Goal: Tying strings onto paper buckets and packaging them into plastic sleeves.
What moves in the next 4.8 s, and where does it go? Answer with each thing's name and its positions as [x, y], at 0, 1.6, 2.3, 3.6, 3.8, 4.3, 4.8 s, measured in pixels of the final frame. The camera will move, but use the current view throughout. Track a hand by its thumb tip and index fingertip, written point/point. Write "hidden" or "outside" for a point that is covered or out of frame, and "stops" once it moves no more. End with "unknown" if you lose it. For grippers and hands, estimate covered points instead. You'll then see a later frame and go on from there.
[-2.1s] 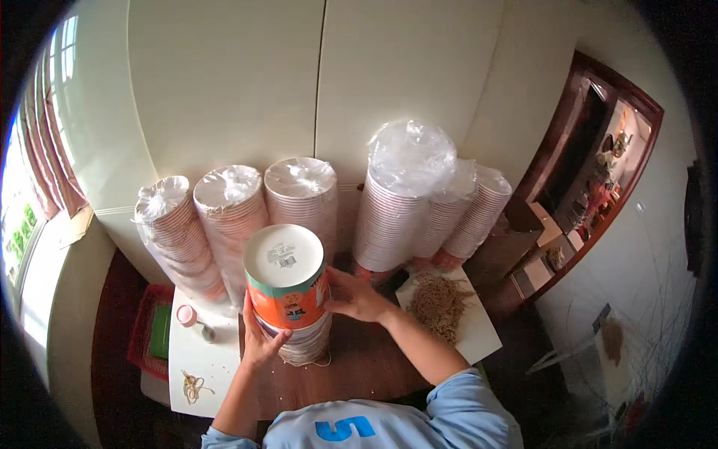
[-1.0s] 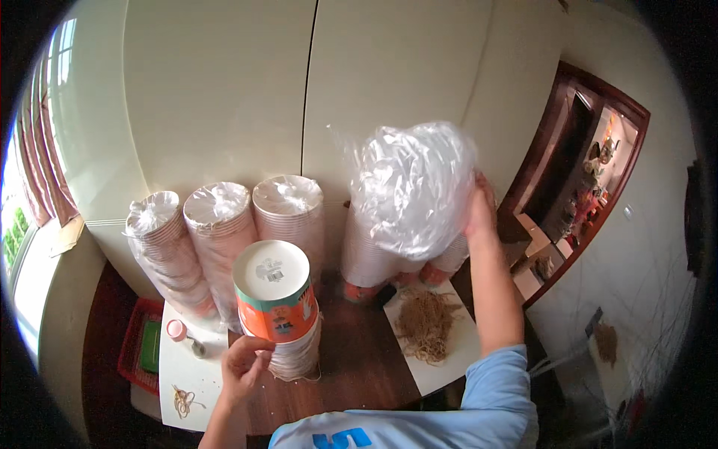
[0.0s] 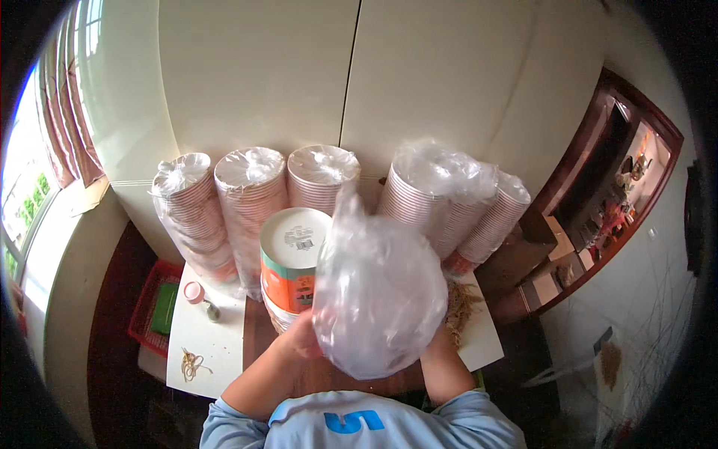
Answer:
stack of orange paper buckets with strings: [289, 275] [289, 275] [289, 275] [289, 275] [289, 275] [289, 275] [306, 282]
long clear plastic sleeve: [378, 292] [361, 361] [315, 288] [270, 288] [274, 269] [290, 245] [304, 270]
left hand: [328, 303]/[352, 300] [330, 394]/[344, 363] [247, 229]/[248, 228] [257, 297]/[266, 291] [273, 298]/[282, 291] [259, 280]/[257, 255] [310, 335]/[266, 295]
right hand: [405, 287]/[408, 260] [386, 344]/[391, 335] [354, 204]/[355, 204] [345, 253]/[333, 243] [349, 302]/[337, 300] [356, 255]/[347, 234] [339, 315]/[336, 303]

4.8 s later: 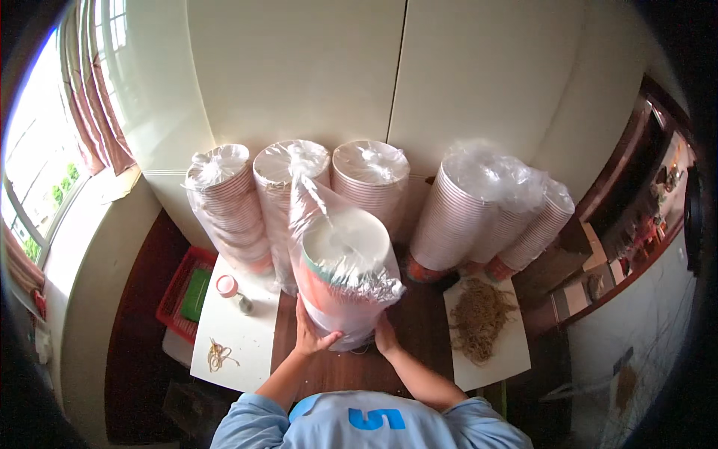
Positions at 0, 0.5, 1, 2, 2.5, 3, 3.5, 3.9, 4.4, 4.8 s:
crumpled clear plastic bag: [495, 174] [495, 174] [505, 143] [273, 358] [181, 291] [187, 279] stops
left hand: [342, 336]/[299, 293] [322, 362]/[308, 336] [315, 350]/[316, 332] [250, 382]/[251, 375] [154, 291]/[154, 291] [194, 332]/[185, 325] [215, 351]/[205, 344] [270, 317]/[259, 296] [310, 316]/[304, 295] [306, 322]/[315, 324]
right hand: [373, 315]/[371, 302] [482, 230]/[493, 209] [547, 155]/[539, 153] [316, 381]/[293, 368] [349, 378]/[342, 373] [346, 374]/[339, 370] [349, 377]/[343, 373] [390, 328]/[388, 322] [389, 300]/[384, 290] [354, 241]/[363, 203]

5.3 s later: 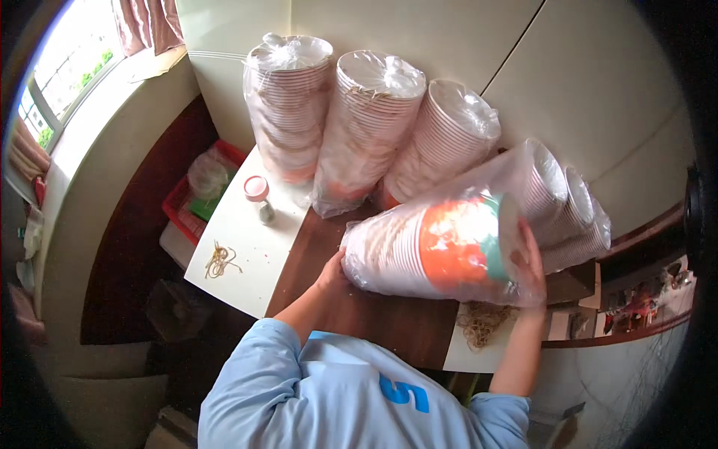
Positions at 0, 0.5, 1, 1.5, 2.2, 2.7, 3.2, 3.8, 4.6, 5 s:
stack of orange paper buckets with strings: [432, 247] [410, 242] [388, 218] [438, 239] [457, 273] stops
long clear plastic sleeve: [435, 245] [405, 240] [381, 214] [428, 233] [425, 247] [514, 171] [501, 162] [560, 153] [482, 188] [482, 201]
left hand: [343, 248]/[358, 253] [377, 251]/[366, 163] [456, 212]/[449, 182] [489, 268]/[481, 252] [411, 210]/[403, 224] unknown
right hand: [519, 254]/[519, 220] [472, 295]/[458, 273] [381, 269]/[361, 270] [439, 281]/[441, 270] [488, 177]/[488, 183] [649, 73]/[642, 70] [634, 197]/[618, 141] unknown

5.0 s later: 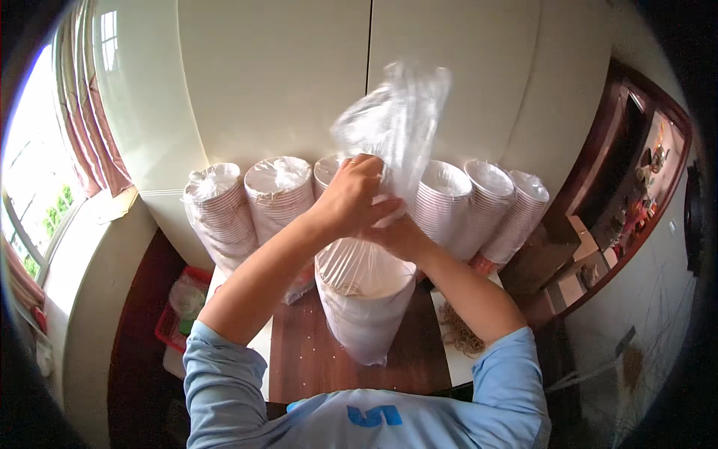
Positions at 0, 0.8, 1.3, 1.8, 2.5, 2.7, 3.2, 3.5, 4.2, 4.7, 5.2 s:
long clear plastic sleeve: [376, 236] [358, 230] [363, 240] [375, 264] [378, 268] [372, 283] [382, 295] [373, 272] [374, 294] [366, 300] [352, 288]
left hand: [391, 206]/[388, 189] [397, 240]/[399, 219] [393, 221]/[398, 226] [406, 256]/[400, 253] [404, 257]/[403, 253] [398, 251]/[399, 243] [393, 254]/[406, 232] [393, 259]/[396, 256] [398, 263]/[411, 249] [387, 259]/[380, 287] [346, 264]/[339, 266]
right hand: [348, 233]/[351, 203] [353, 199]/[362, 166] [359, 163]/[352, 136] [405, 194]/[405, 175] [408, 218]/[402, 215] [427, 243]/[425, 237] [432, 230]/[396, 261] [399, 292]/[385, 233] [420, 270]/[416, 286] [380, 287]/[355, 300] [373, 348]/[364, 347]

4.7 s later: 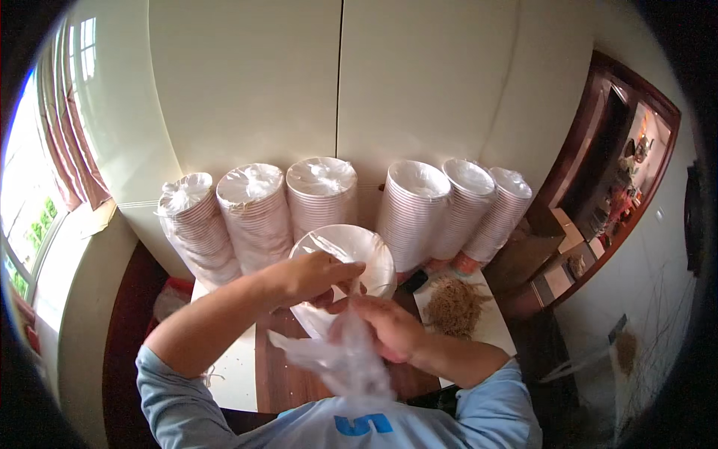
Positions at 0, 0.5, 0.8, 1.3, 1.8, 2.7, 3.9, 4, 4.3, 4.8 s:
long clear plastic sleeve: [344, 309] [330, 297] [348, 285] [343, 298] stops
left hand: [362, 268]/[356, 296] [320, 274]/[314, 276] [330, 257]/[327, 254] [330, 259]/[334, 250] [335, 258]/[326, 254] [322, 239]/[348, 262] [314, 240]/[368, 266] [310, 242]/[367, 268] [323, 250]/[364, 276] [327, 256]/[336, 263]
right hand: [356, 296]/[331, 311] [352, 360]/[344, 357] [386, 228]/[383, 186] [372, 234]/[355, 220] [370, 250]/[370, 243] [363, 284]/[369, 274] [353, 287]/[366, 281] [354, 286]/[367, 279] [363, 276]/[372, 272] [367, 283]/[377, 280]

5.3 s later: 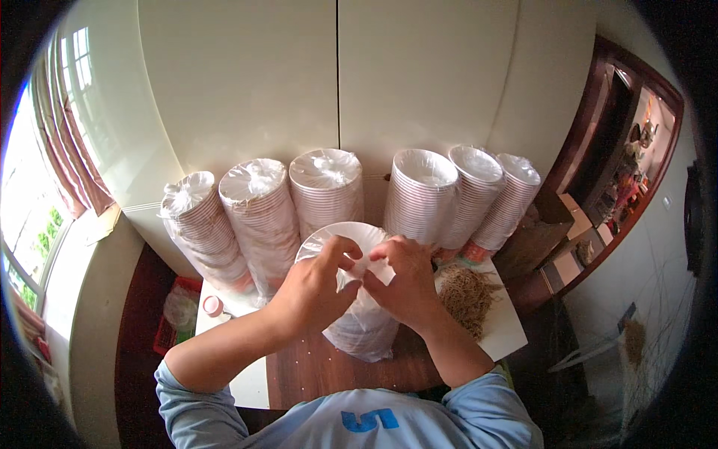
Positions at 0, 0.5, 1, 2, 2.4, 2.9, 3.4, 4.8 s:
stack of orange paper buckets with strings: [355, 297] [355, 297] [355, 297] [359, 294] [362, 283] [347, 279] [331, 278] [393, 208]
long clear plastic sleeve: [355, 297] [359, 314] [358, 309] [358, 295] [359, 286] [340, 283] [327, 282] [393, 209]
plastic-wrapped stack of paper buckets: [418, 200] [418, 200] [418, 200] [418, 200] [418, 200] [427, 211] [436, 242] [447, 297]
left hand: [356, 286]/[350, 253] [357, 262]/[348, 227] [352, 258]/[345, 234] [361, 303]/[359, 272] [358, 335]/[357, 306] [309, 312]/[301, 293] [295, 312]/[286, 294] [404, 197]/[404, 180]
right hand: [366, 274]/[376, 254] [345, 265]/[351, 241] [348, 267]/[357, 259] [379, 299]/[381, 285] [430, 216]/[441, 192] [405, 198]/[412, 199] [452, 270]/[456, 263] [480, 348]/[484, 339]

